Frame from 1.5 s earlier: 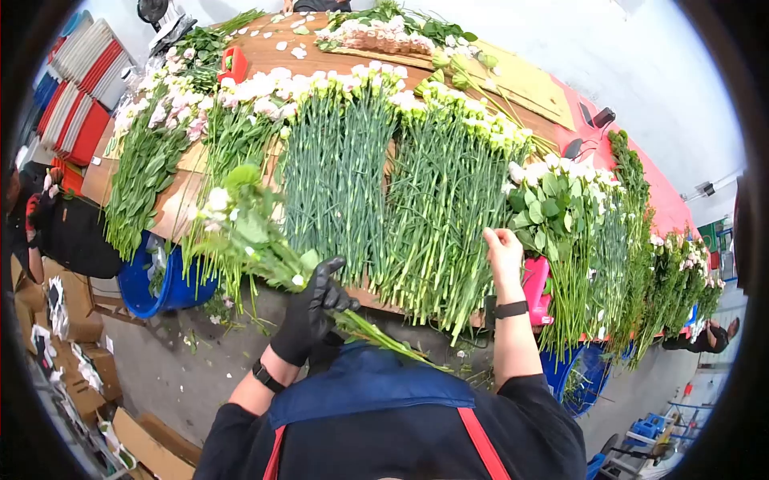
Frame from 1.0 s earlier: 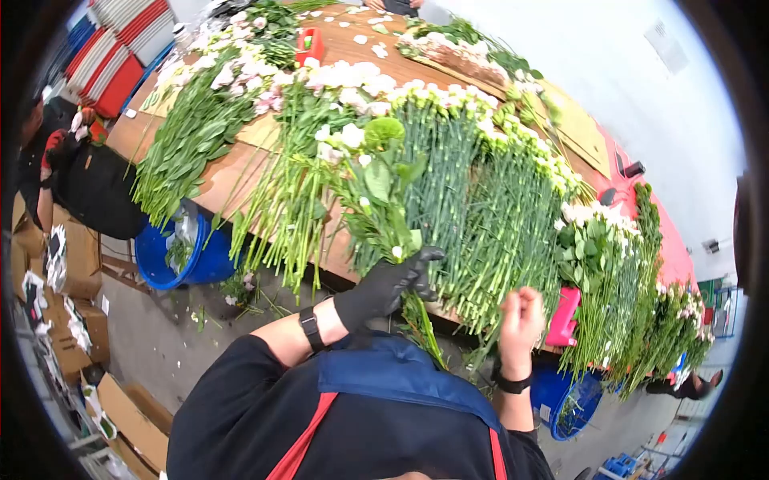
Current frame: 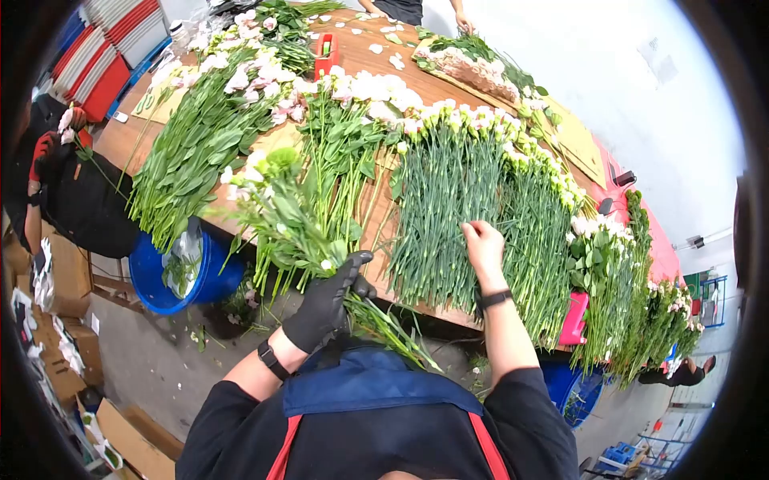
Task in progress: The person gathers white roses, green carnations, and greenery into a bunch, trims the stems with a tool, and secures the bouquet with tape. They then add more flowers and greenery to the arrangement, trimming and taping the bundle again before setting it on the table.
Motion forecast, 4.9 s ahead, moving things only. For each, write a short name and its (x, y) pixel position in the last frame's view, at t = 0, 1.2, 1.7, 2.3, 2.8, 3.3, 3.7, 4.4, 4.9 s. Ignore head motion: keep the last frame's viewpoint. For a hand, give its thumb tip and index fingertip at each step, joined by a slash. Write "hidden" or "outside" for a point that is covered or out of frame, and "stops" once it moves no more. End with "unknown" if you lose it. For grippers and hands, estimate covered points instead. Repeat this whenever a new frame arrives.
mixed bouquet with pink flowers: (298, 240) (446, 187) (440, 191) (404, 198) (232, 251) (158, 288) (155, 285) (252, 275) (465, 364)
green lotus pod stem: hidden (575, 120) (564, 119) (585, 98) (243, 140) (133, 213) (130, 220) (235, 193) hidden
left hand: (353, 261)/(372, 258) (471, 210)/(474, 219) (472, 217)/(464, 219) (453, 238)/(453, 228) (273, 289)/(287, 269) (192, 296)/(205, 290) (183, 297)/(202, 291) (290, 329)/(307, 317) (482, 429)/(485, 409)
right hand: (464, 226)/(470, 226) (586, 171)/(583, 169) (570, 162)/(571, 158) (617, 181)/(610, 179) (299, 287)/(295, 266) (300, 218)/(307, 211) (315, 213)/(323, 207) (334, 401)/(336, 392) (449, 429)/(458, 416)

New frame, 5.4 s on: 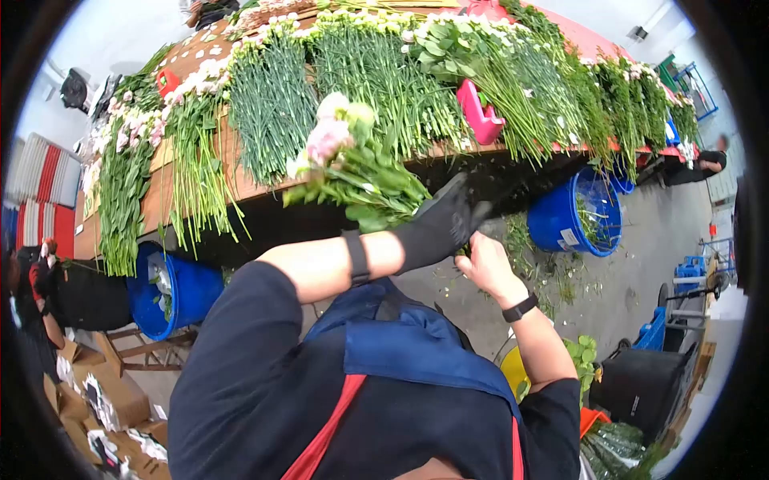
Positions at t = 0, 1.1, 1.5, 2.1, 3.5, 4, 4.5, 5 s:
mixed bouquet with pink flowers: (379, 186) (451, 164) (488, 152) (510, 148) (510, 133) (502, 116) (540, 108) (609, 73)
left hand: (457, 231)/(471, 219) (464, 162)/(455, 156) (512, 149)/(497, 144) (533, 138)/(516, 146) (532, 120)/(516, 140) (529, 113)/(510, 102) (566, 115)/(554, 102) (616, 96)/(617, 81)
right hand: (462, 253)/(468, 240) (624, 134)/(623, 135) (499, 114)/(501, 118) (516, 144)/(512, 134) (541, 134)/(532, 123) (527, 117)/(524, 122) (593, 125)/(596, 106) (636, 119)/(638, 116)

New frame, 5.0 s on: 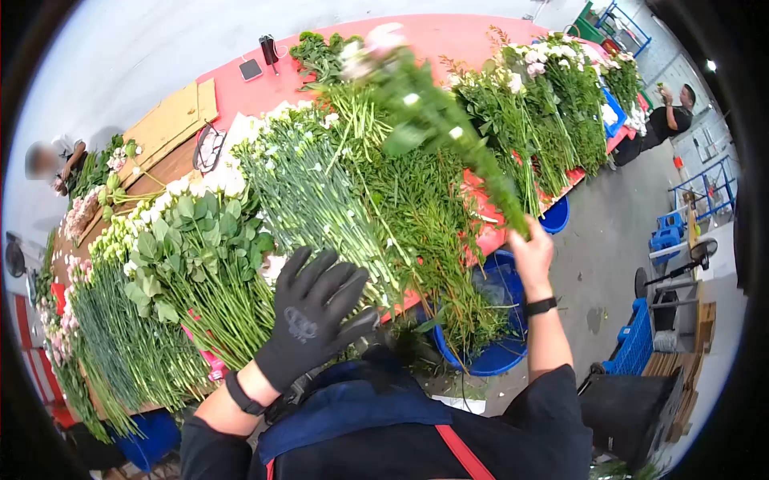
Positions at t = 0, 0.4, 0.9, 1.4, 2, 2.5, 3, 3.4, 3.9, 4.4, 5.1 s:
mixed bouquet with pink flowers: (447, 126) (510, 147) (504, 143) stops
mixed bouquet with white flowers and greenery: hidden hidden (446, 239) (405, 316) (282, 357) (256, 351) (246, 355) (227, 370) (228, 368) (211, 373) (185, 384)
white spray carnation stem: hidden hidden hidden hidden hidden hidden hidden (271, 209) (292, 132) (236, 214) (177, 358)
left hand: (365, 314)/(362, 271) (325, 338)/(318, 305) (319, 368)/(310, 340) (308, 387)/(309, 359) (290, 366)/(295, 367) (300, 378)/(298, 371) (291, 387)/(292, 375) (272, 397)/(277, 386) (257, 394)/(260, 378) (244, 394)/(251, 375) (186, 415)/(194, 390)
right hand: (513, 229)/(520, 215) (526, 185)/(535, 171) (470, 266)/(478, 264) (447, 384)/(448, 383) (390, 281)/(393, 276) (370, 234)/(372, 229) (289, 264)/(300, 258) (284, 260)/(293, 249) (291, 223)/(292, 219) (301, 332)/(295, 326) (265, 414)/(260, 407)

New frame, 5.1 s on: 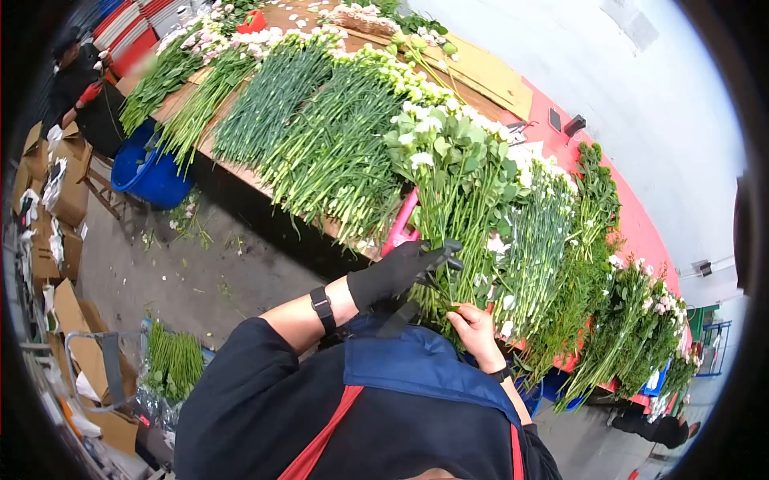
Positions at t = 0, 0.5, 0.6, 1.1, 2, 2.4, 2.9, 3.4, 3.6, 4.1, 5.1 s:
mixed bouquet with white flowers and greenery: (435, 234) (459, 229) (482, 217) (485, 189) (489, 202) (482, 206) (340, 257) (222, 322) (216, 328) (199, 263) (310, 210)
white spray carnation stem: (433, 210) (447, 210) (468, 201) hidden hidden hidden hidden hidden hidden hidden hidden
green pompom dianthus stem: hidden hidden hidden hidden (623, 206) (662, 159) (291, 137) (196, 248) (182, 252) (144, 221) (290, 135)
left hand: (450, 257)/(457, 250) (475, 239)/(483, 243) (489, 230)/(496, 233) (492, 204)/(492, 201) (497, 216)/(494, 210) (496, 225)/(495, 211) (367, 277)/(381, 255) (256, 348)/(254, 334) (240, 341)/(241, 334) (214, 263)/(218, 251) (325, 227)/(345, 220)
right hand: (450, 316)/(450, 308) (492, 311)/(489, 297) (539, 277)/(535, 269) (590, 240)/(587, 242) (603, 234)/(601, 234) (602, 266)/(602, 264) (436, 340)/(441, 332) (288, 343)/(284, 332) (291, 332)/(289, 336) (379, 321)/(385, 293) (356, 286)/(353, 297)

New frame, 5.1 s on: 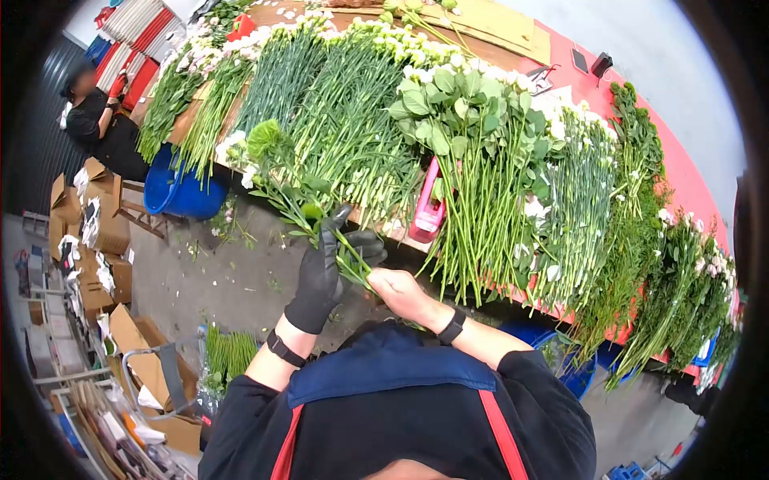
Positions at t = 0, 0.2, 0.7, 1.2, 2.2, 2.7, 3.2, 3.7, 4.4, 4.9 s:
mixed bouquet with white flowers and greenery: (306, 210) (302, 209) (246, 195) (193, 183) (207, 144) (193, 123) (211, 114) (200, 121) (161, 141) (154, 144)
green pompom dianthus stem: (266, 140) (259, 134) (212, 133) (173, 131) (180, 109) hidden hidden hidden hidden hidden
white rose stem: hidden hidden (455, 134) (539, 87) (223, 129) (192, 112) (210, 104) (199, 114) (159, 132) (152, 137)
left hand: (320, 227)/(346, 213) (316, 220)/(349, 210) (272, 213)/(293, 203) (203, 196)/(224, 190) (221, 170)/(227, 162) (209, 130)/(222, 126) (224, 121)/(237, 121) (211, 128)/(222, 128) (168, 145)/(181, 143) (162, 149)/(171, 146)
right hand: (369, 280)/(369, 291) (414, 235)/(419, 231) (459, 193)/(467, 194) (526, 206)/(536, 202) (246, 200)/(247, 197) (246, 160)/(253, 163) (354, 109)/(363, 115) (346, 112)/(368, 114) (265, 79)/(271, 81) (269, 79)/(271, 84)

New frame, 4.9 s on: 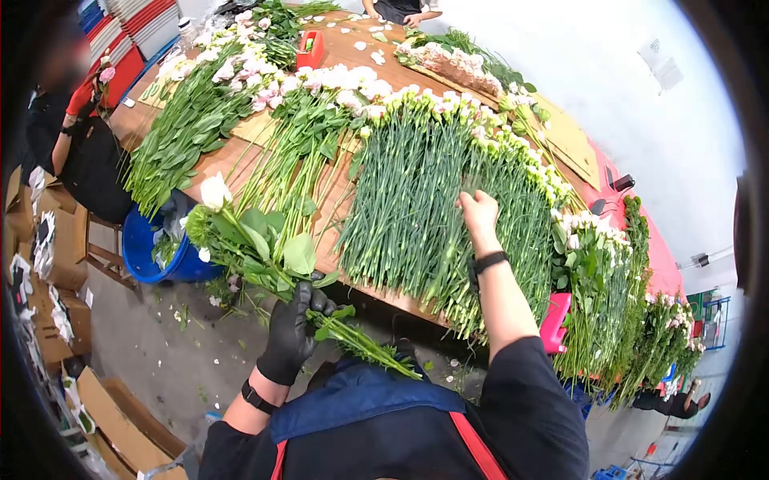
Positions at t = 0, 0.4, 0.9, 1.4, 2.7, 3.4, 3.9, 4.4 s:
mixed bouquet with white flowers and greenery: (267, 262) (325, 221) (311, 234) (333, 234) (389, 220) (321, 290) (174, 404) (150, 397)
pale green carnation stem: (471, 180) (441, 238) (310, 271) (323, 222) hidden hidden hidden hidden
green lotus pod stem: hidden hidden hidden hidden (554, 113) (518, 66) (104, 283) (102, 391)
left hand: (304, 285)/(320, 278) (349, 256)/(368, 254) (339, 281)/(351, 259) (361, 276)/(377, 261) (414, 234)/(413, 226) (371, 303)/(380, 287) (208, 425)/(222, 391) (180, 408)/(186, 388)
right hand: (463, 196)/(465, 204) (444, 276)/(443, 274) (388, 325)/(385, 314) (386, 314)/(387, 297) (572, 162)/(573, 160) (597, 202)/(589, 204) (308, 401)/(300, 389) (246, 423)/(235, 412)

